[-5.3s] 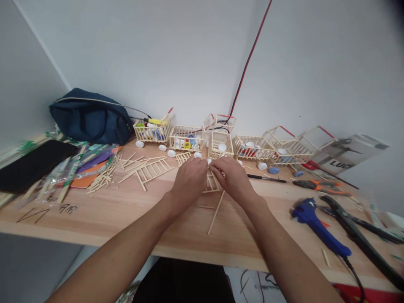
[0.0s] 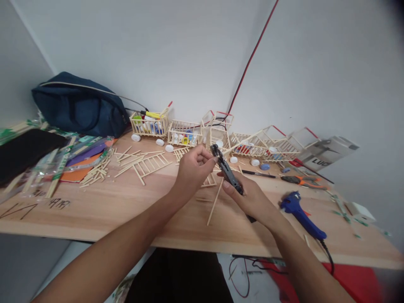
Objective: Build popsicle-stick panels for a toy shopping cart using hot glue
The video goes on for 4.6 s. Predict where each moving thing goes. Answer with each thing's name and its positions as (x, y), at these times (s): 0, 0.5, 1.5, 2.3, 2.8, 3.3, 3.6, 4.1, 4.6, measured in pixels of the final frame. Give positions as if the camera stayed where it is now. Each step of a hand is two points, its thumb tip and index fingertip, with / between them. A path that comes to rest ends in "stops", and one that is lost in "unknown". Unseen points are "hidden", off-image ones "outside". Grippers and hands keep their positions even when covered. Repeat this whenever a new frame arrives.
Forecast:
black cutting pliers: (229, 173) (227, 175) (233, 178) (234, 181) (234, 183) (232, 185) stops
thin wooden sticks: (235, 146) (236, 151) (229, 162) (237, 163) (238, 165) (234, 169) stops
left hand: (219, 159)/(211, 163) (217, 164)/(212, 165) (209, 153)/(214, 161) (219, 170)/(213, 181) (218, 171)/(211, 182) (215, 175)/(212, 184) stops
right hand: (222, 182)/(218, 176) (223, 184)/(220, 181) (229, 186)/(236, 200) (231, 188)/(235, 201) (230, 189)/(238, 206) (227, 189)/(236, 210) (226, 188)/(235, 209) (227, 190)/(234, 209) (226, 190)/(237, 211)

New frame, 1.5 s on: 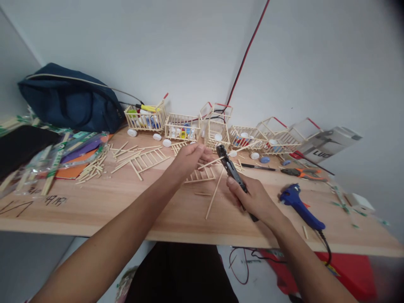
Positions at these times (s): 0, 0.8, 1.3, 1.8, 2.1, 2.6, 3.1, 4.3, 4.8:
thin wooden sticks: (227, 155) (235, 156) (236, 158) (233, 163) stops
left hand: (207, 146)/(211, 155) (216, 164)/(211, 175) (216, 165)/(209, 176) (214, 169)/(210, 178) (212, 168)/(209, 177) (213, 169)/(209, 178) stops
right hand: (227, 179)/(234, 193) (229, 181)/(233, 194) (228, 182)/(237, 200) (226, 183)/(235, 203) (225, 182)/(234, 202) (225, 183)/(232, 202) (225, 184)/(235, 205) stops

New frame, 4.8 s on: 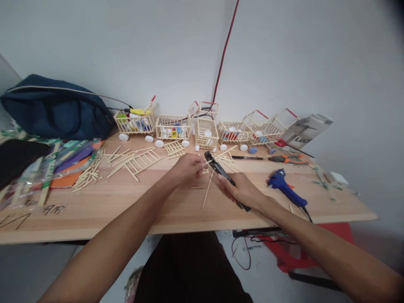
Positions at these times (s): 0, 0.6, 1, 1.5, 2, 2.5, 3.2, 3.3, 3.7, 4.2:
black cutting pliers: (220, 171) (219, 170) (219, 169) (220, 165) (226, 153) (222, 143) (229, 154) (226, 156) (220, 159) (233, 157)
thin wooden sticks: (220, 156) (219, 155) (219, 155) (218, 149) (230, 136) (228, 125) (219, 142) (214, 145) (210, 149) (203, 144)
left hand: (206, 166)/(202, 174) (205, 166)/(202, 173) (205, 165)/(202, 173) (206, 162)/(204, 168) (219, 163)/(214, 161) (235, 186)/(226, 185) (214, 152)/(212, 144) (210, 149)/(207, 140) (204, 154)/(204, 157) (201, 151)/(203, 155)
right hand: (218, 177)/(228, 194) (216, 176)/(228, 193) (217, 175)/(228, 195) (215, 171)/(229, 188) (222, 157)/(224, 178) (215, 147)/(215, 166) (225, 165)/(229, 183) (223, 167)/(229, 185) (224, 169)/(230, 187) (239, 167)/(243, 187)

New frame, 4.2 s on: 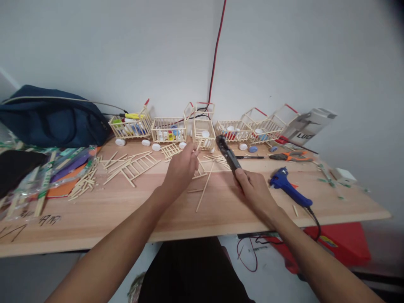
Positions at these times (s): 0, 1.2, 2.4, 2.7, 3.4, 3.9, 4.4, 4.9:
black cutting pliers: (230, 158) (257, 136) (238, 144) (233, 146) (240, 141) (238, 140) (240, 160) (230, 164)
thin wooden sticks: (199, 146) (212, 161) (226, 168) (225, 175) (227, 166) (220, 169) (213, 145) (213, 155)
left hand: (197, 153)/(200, 157) (220, 166)/(213, 165) (233, 185)/(226, 180) (228, 182)/(227, 181) (233, 170)/(231, 176) (225, 169)/(224, 175) (212, 155)/(211, 163) (211, 162)/(210, 171)
right hand: (237, 168)/(242, 188) (261, 144)/(243, 157) (227, 164)/(230, 170) (225, 165)/(231, 173) (226, 159)/(231, 168) (226, 157)/(229, 167) (248, 167)/(250, 182) (238, 167)/(238, 184)

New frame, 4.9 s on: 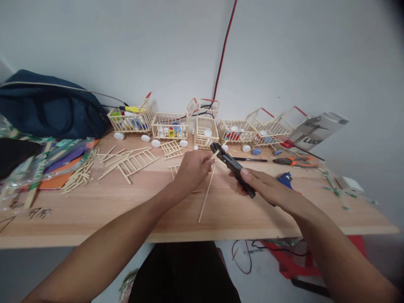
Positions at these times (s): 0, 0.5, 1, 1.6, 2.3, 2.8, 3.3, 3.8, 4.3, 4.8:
black cutting pliers: (232, 167) (230, 165) (228, 165) (227, 171) (228, 174) (229, 174) (239, 158) (232, 137) (240, 141) (239, 143)
thin wooden sticks: (214, 156) (214, 160) (215, 160) (215, 167) (215, 168) (216, 168) (215, 166) (216, 160) (218, 167) (218, 166)
left hand: (212, 162)/(210, 173) (209, 165)/(207, 175) (209, 165)/(207, 175) (207, 170)/(209, 179) (208, 171)/(209, 174) (211, 172)/(211, 175) (217, 170)/(214, 179) (216, 166)/(213, 175) (213, 156)/(219, 167) (214, 165)/(213, 175)
right hand: (240, 171)/(239, 188) (236, 173)/(238, 185) (233, 174)/(243, 190) (232, 181)/(242, 197) (232, 183)/(241, 201) (233, 184)/(242, 198) (244, 166)/(243, 183) (219, 153)/(224, 162) (224, 155)/(227, 162) (223, 156)/(226, 162)

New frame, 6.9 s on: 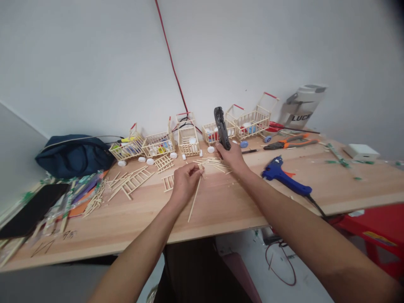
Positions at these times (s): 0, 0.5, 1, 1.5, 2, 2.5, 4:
black cutting pliers: (222, 130) (210, 135) (201, 142) (200, 143) (200, 142) (198, 143) (218, 134)
thin wooden sticks: (201, 169) (200, 168) (204, 169) (204, 169) (203, 168) (203, 168) (196, 157)
left hand: (202, 171)/(199, 177) (203, 169)/(202, 174) (205, 170)/(209, 169) (204, 170)/(208, 173) (205, 170)/(207, 173) (205, 170)/(207, 173) (193, 161)/(190, 158)
right hand: (216, 143)/(217, 148) (204, 150)/(211, 158) (200, 163)/(206, 164) (198, 162)/(206, 165) (199, 160)/(207, 165) (199, 161)/(205, 163) (204, 149)/(209, 154)

